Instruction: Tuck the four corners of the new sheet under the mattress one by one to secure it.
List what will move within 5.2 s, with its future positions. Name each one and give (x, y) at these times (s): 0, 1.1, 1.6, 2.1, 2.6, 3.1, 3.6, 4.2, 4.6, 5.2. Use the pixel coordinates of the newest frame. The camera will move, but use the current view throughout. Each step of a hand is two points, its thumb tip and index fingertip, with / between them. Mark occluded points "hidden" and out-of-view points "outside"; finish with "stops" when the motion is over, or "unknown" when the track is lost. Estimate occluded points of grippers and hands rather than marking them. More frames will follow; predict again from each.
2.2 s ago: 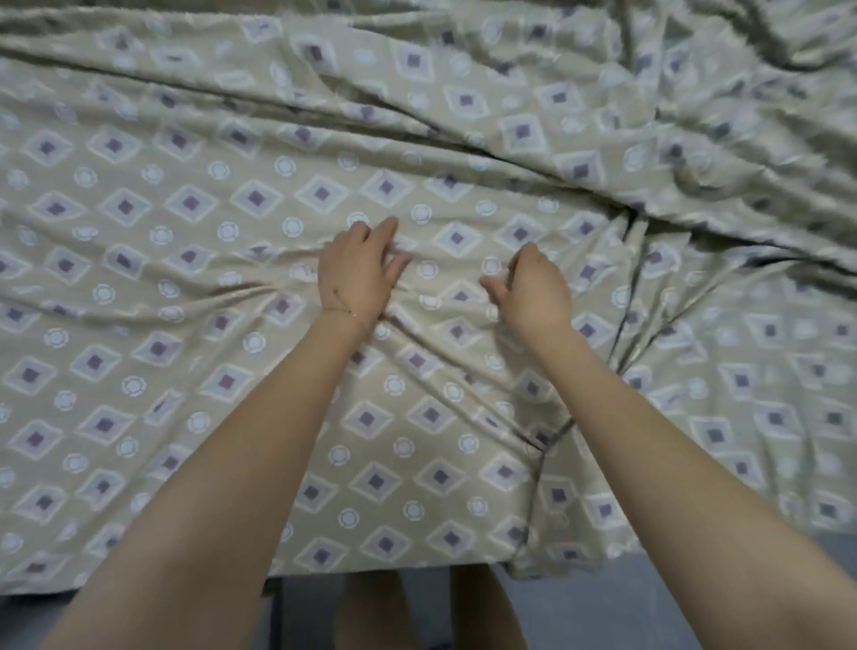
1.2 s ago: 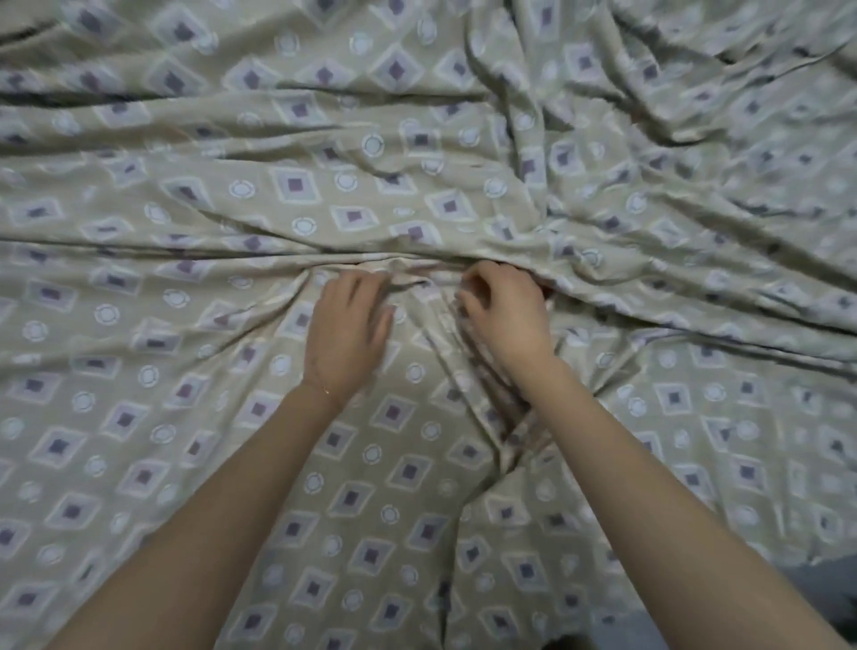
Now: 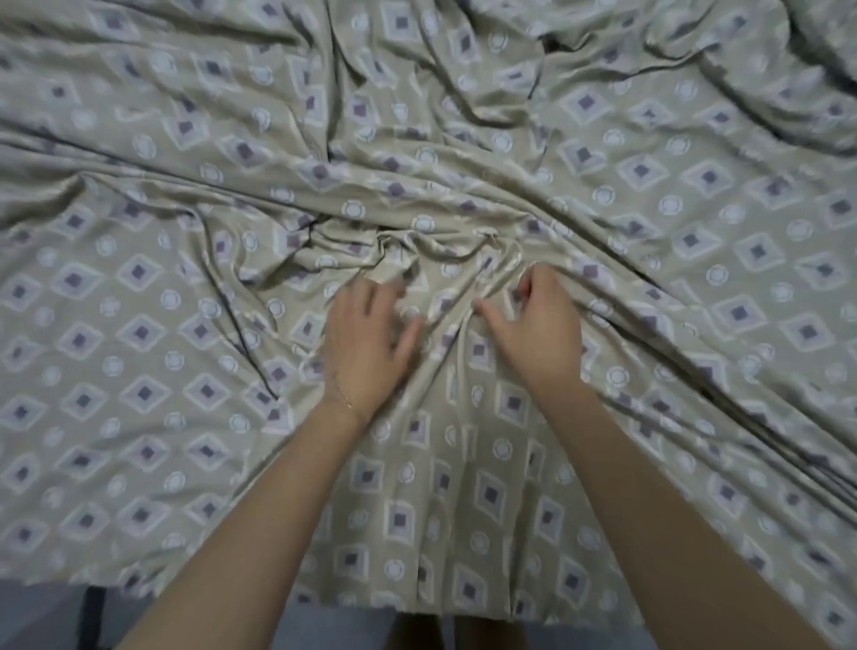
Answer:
beige diamond-patterned bed sheet: (428, 288) (618, 325) (673, 339) (735, 270) (793, 250) (840, 187) outside outside outside outside
left hand: (418, 315)/(398, 297) (602, 356)/(601, 364) (695, 319)/(677, 275) (789, 243)/(771, 207) (830, 240)/(799, 214) outside outside outside outside outside
right hand: (478, 301)/(518, 300) (682, 358)/(699, 336) (784, 311)/(783, 314) (834, 242)/(837, 237) outside outside outside outside outside outside

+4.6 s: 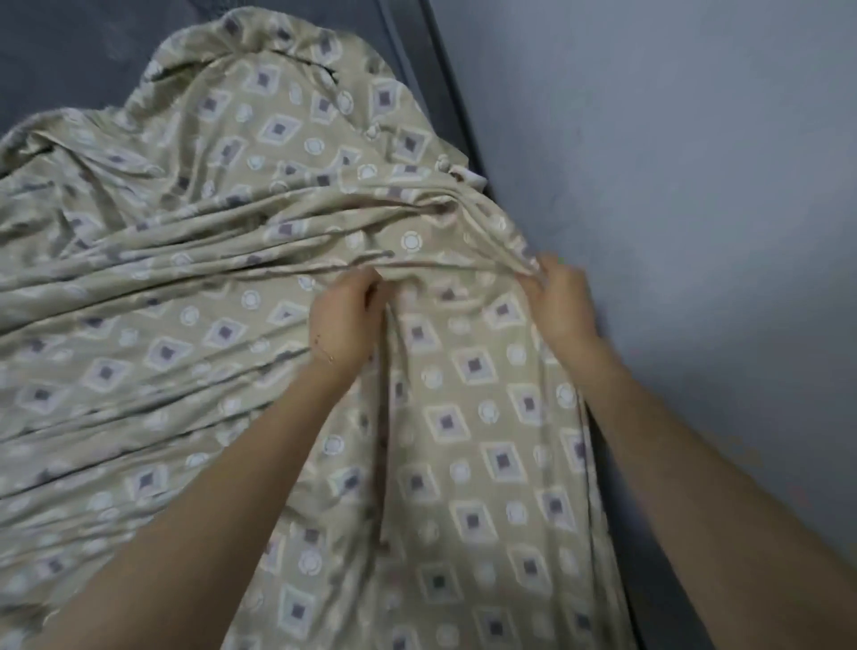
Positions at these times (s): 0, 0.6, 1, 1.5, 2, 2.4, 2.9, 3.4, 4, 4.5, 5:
beige diamond-patterned bed sheet: (288, 348) (297, 378) (320, 446) (376, 512) (357, 605) outside outside outside outside outside outside
left hand: (382, 282)/(371, 300) (446, 342)/(443, 323) (506, 531)/(497, 526) (614, 578)/(624, 578) outside outside outside outside outside outside outside
right hand: (530, 274)/(529, 277) (507, 297)/(539, 248) (569, 568)/(578, 591) (702, 582)/(685, 596) outside outside outside outside outside outside outside

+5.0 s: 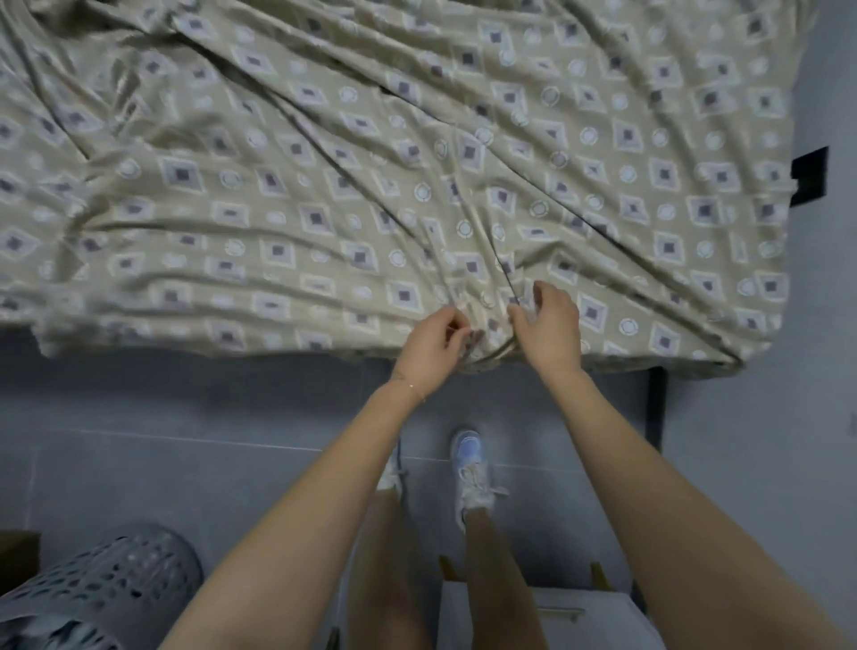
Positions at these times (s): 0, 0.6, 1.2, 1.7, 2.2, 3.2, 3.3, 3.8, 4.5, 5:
beige diamond-patterned bed sheet: (402, 181) (479, 200) (578, 190) (651, 156) (658, 97) (676, 52) (681, 39) outside (664, 31) (649, 117)
left hand: (461, 330)/(463, 334) (511, 324)/(508, 333) (615, 307)/(608, 305) (727, 257)/(717, 251) (749, 160)/(729, 167) (740, 4)/outside outside outside (766, 17)/outside (729, 259)/(707, 233)
right hand: (513, 303)/(535, 289) (653, 336)/(651, 339) (707, 323)/(716, 330) (773, 283)/(776, 266) (805, 242)/(801, 264) (816, 42)/(794, 78) (788, 41)/(795, 64) outside (803, 150)/(781, 175) (763, 297)/(750, 310)

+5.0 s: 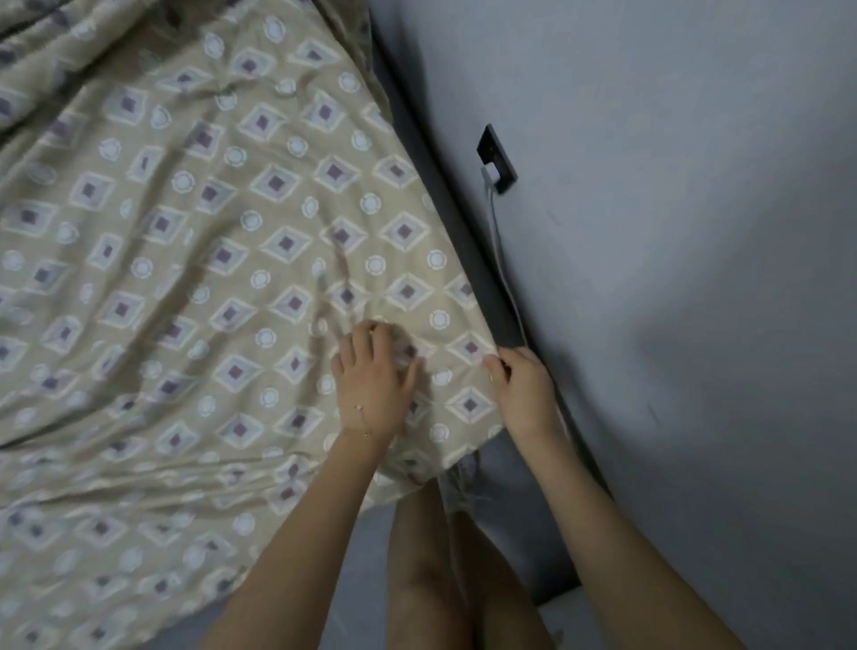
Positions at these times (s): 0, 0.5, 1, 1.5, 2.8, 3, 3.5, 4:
beige diamond-patterned bed sheet: (228, 295) (228, 339) (238, 337) (206, 321) (150, 108) (135, 64) (98, 12) outside
left hand: (416, 359)/(388, 336) (368, 326)/(373, 329) (397, 357)/(361, 307) (335, 282)/(333, 265) (248, 47)/(243, 53) outside/(223, 2) outside outside
right hand: (484, 358)/(487, 369) (513, 271)/(518, 306) (504, 388)/(507, 380) (458, 301)/(467, 280) (309, 45)/(328, 61) outside/(323, 26) outside outside

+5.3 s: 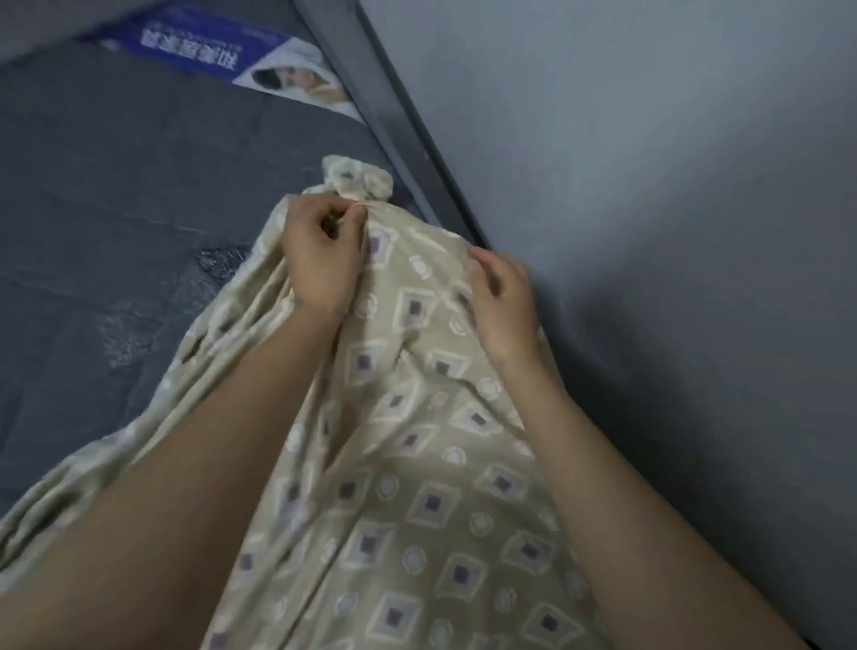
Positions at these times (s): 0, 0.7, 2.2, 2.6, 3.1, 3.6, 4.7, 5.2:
beige diamond-patterned bed sheet: (368, 442) (349, 371) (301, 281) (321, 250) (321, 237) (279, 183) (235, 164) (216, 210)
left hand: (353, 208)/(357, 217) (370, 222)/(368, 190) (252, 102)/(258, 90) (288, 86)/(265, 38) (218, 16)/(223, 32) (240, 35)/outside (260, 28)/outside (346, 140)/(348, 130)
right hand: (472, 264)/(465, 254) (448, 245)/(453, 276) (325, 141)/(348, 165) (347, 25)/(349, 34) (378, 141)/(412, 151) outside outside (406, 184)/(415, 216)

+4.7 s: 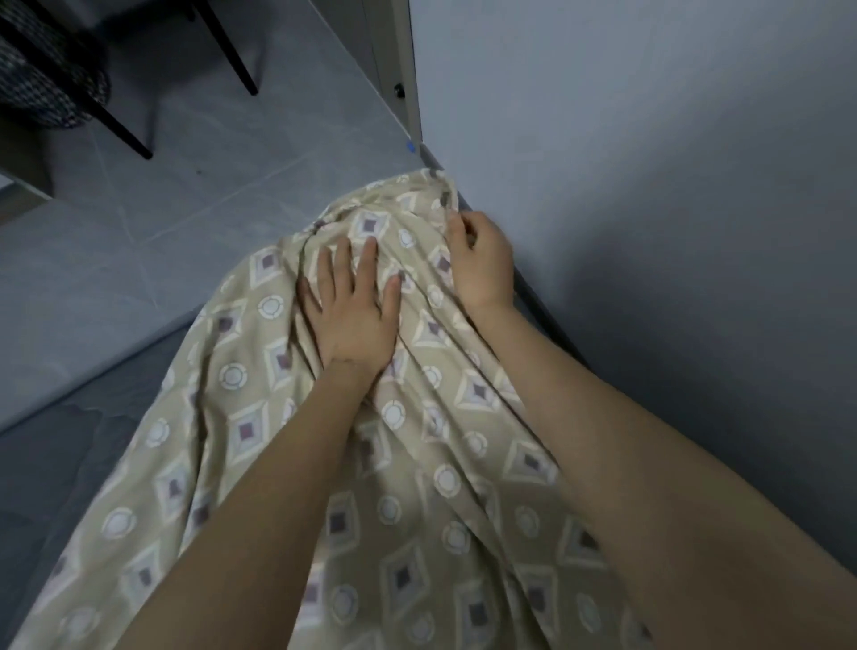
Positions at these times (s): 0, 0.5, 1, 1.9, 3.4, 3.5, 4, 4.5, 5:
beige diamond-patterned bed sheet: (375, 442) (395, 584) (450, 610) outside (370, 393) (367, 392) (352, 412) (356, 405) (383, 424)
left hand: (394, 279)/(369, 243) (563, 469)/(542, 426) (614, 458)/(615, 456) (771, 615)/(773, 595) (387, 244)/(384, 215) (392, 248)/(388, 221) (382, 240)/(385, 232) (382, 246)/(383, 231) (382, 236)/(384, 228)
right hand: (448, 215)/(448, 229) (627, 487)/(638, 521) (716, 474)/(724, 512) outside (441, 220)/(441, 261) (443, 224)/(442, 264) (439, 225)/(447, 265) (445, 232)/(442, 269) (430, 239)/(439, 253)

